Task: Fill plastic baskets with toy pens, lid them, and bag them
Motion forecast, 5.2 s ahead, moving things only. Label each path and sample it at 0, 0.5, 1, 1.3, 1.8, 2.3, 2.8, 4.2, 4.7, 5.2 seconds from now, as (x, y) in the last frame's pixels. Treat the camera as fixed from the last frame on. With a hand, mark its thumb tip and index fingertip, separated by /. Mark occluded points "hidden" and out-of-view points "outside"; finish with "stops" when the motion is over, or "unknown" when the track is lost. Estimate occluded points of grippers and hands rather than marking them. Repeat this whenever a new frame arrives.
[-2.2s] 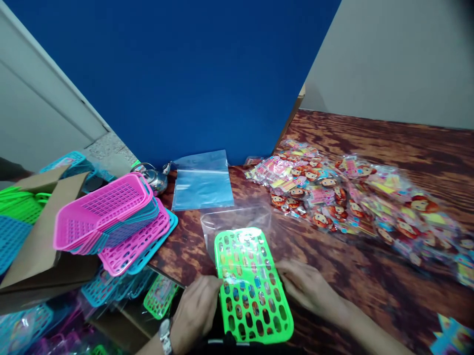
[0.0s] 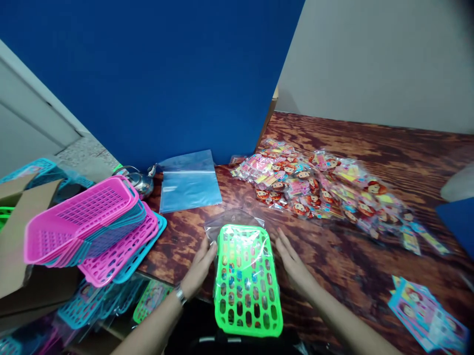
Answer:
green lidded plastic basket: (247, 279) (248, 284) (248, 283) (249, 283) (217, 237) (216, 237) (218, 237) (228, 233) (224, 228) (224, 231)
clear plastic bag: (243, 258) (246, 270) (246, 270) (246, 268) (227, 228) (227, 229) (228, 231) (228, 237) (223, 234) (224, 240)
left hand: (216, 245)/(217, 233) (222, 299)/(227, 279) (236, 272)/(237, 252) (232, 290)/(231, 261) (198, 243)/(209, 238) (198, 245)/(209, 243) (201, 246)/(209, 242) (213, 242)/(215, 229) (204, 267)/(193, 248) (202, 290)/(201, 287)
right hand: (279, 242)/(277, 231) (281, 315)/(270, 296) (269, 282)/(257, 270) (276, 302)/(265, 288) (262, 249)/(254, 237) (246, 238)/(240, 236) (251, 237)/(248, 242) (249, 264)/(236, 256) (243, 248)/(228, 245) (240, 265)/(227, 260)

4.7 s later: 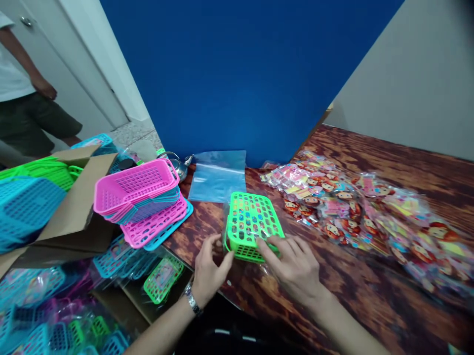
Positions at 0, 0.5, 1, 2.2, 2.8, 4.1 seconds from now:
green lidded plastic basket: (253, 226) (252, 229) (255, 226) (262, 211) (264, 212) (263, 216)
clear plastic bag: (251, 232) (250, 238) (254, 236) (264, 219) stops
cartoon label card: hidden hidden hidden outside (314, 315) (279, 287)
left hand: (227, 257)/(219, 237) (221, 278)/(220, 275) (243, 255)/(256, 246) (255, 249)/(276, 241) (263, 246)/(277, 239) (259, 264)/(270, 250)
right hand: (271, 250)/(256, 243) (265, 266)/(251, 257) (269, 272)/(266, 272) outside (315, 287)/(310, 285) (289, 283)/(290, 287)

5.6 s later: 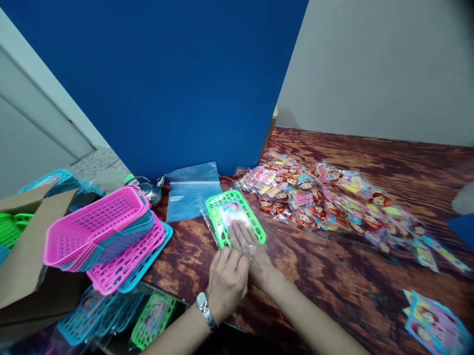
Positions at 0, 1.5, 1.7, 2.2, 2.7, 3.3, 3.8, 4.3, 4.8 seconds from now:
green lidded plastic basket: (235, 220) (168, 346) outside (128, 335) (119, 344) outside stops
clear plastic bag: (238, 227) (169, 348) outside (129, 337) (121, 345) outside stops
cartoon label card: (234, 217) (164, 341) outside (127, 330) (114, 342) outside stops
left hand: (243, 263)/(248, 263) outside/(142, 334) outside (131, 332)/(139, 326) unknown
right hand: (236, 246)/(226, 228) (219, 319)/(198, 290) outside/(128, 337) (218, 312)/(202, 281) (114, 244)/(101, 234) (103, 244)/(110, 239) (93, 248)/(98, 247) (102, 235)/(101, 226) (136, 203)/(145, 199)

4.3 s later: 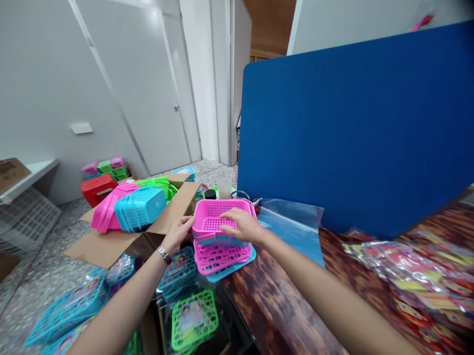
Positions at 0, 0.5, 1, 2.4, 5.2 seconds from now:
pink plastic basket: (224, 216) (224, 215) (223, 214) (225, 214) (285, 276)
right hand: (226, 224)/(225, 217) (248, 212)/(253, 211) (251, 212)/(251, 203) (250, 211)/(250, 201) outside

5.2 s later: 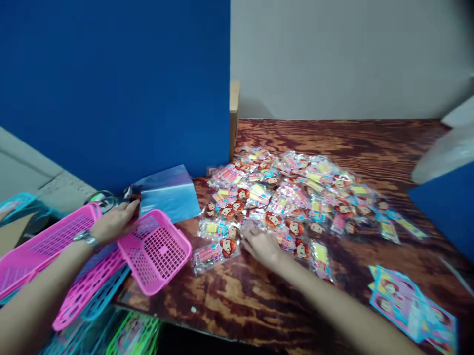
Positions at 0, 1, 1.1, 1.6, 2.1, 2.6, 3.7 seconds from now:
bunch of wrapped pink and yellow toy pens: (217, 252) (209, 233) (210, 236) (212, 232) (272, 244) (226, 276) (235, 279)
left hand: (149, 216)/(146, 201) (218, 300)/(226, 291) (218, 300)/(227, 291) (220, 300)/(227, 294) (220, 299)/(229, 293) (225, 286)/(210, 253) (239, 300)/(214, 255)
right hand: (239, 243)/(235, 234) (215, 243)/(214, 233) (213, 246)/(211, 237) (214, 241)/(212, 227) (273, 257)/(268, 243) (235, 276)/(220, 259) (248, 283)/(246, 285)

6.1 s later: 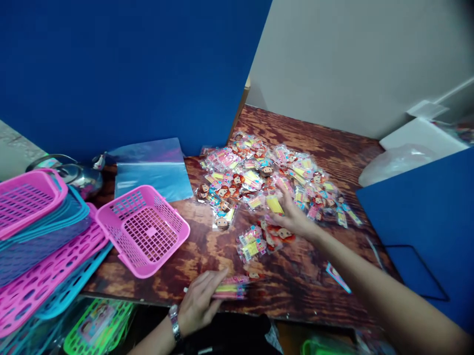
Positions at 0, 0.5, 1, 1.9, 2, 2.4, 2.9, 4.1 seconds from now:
pink plastic basket: (143, 230) (143, 230) (143, 230) (143, 230) (143, 230) (143, 230) (143, 230) (158, 257)
bunch of wrapped pink and yellow toy pens: (228, 288) (231, 290) (233, 286) (232, 281) (232, 283) (232, 282) (227, 282) (145, 265)
bunch of wrapped yellow toy pens: (253, 244) (254, 254) (259, 230) (228, 252) (227, 258) (231, 269) (226, 273) (143, 258)
left hand: (220, 294)/(227, 270) (221, 297)/(227, 273) (222, 293)/(229, 269) (224, 290)/(230, 274) (223, 288)/(228, 274) (225, 287)/(223, 259) (216, 297)/(218, 265) (199, 272)/(202, 273)
right hand: (268, 214)/(268, 194) (259, 251)/(249, 243) (264, 233)/(255, 221) (236, 255)/(218, 233) (233, 263)/(216, 240) (236, 276)/(223, 259) (241, 286)/(221, 259) (155, 271)/(130, 248)

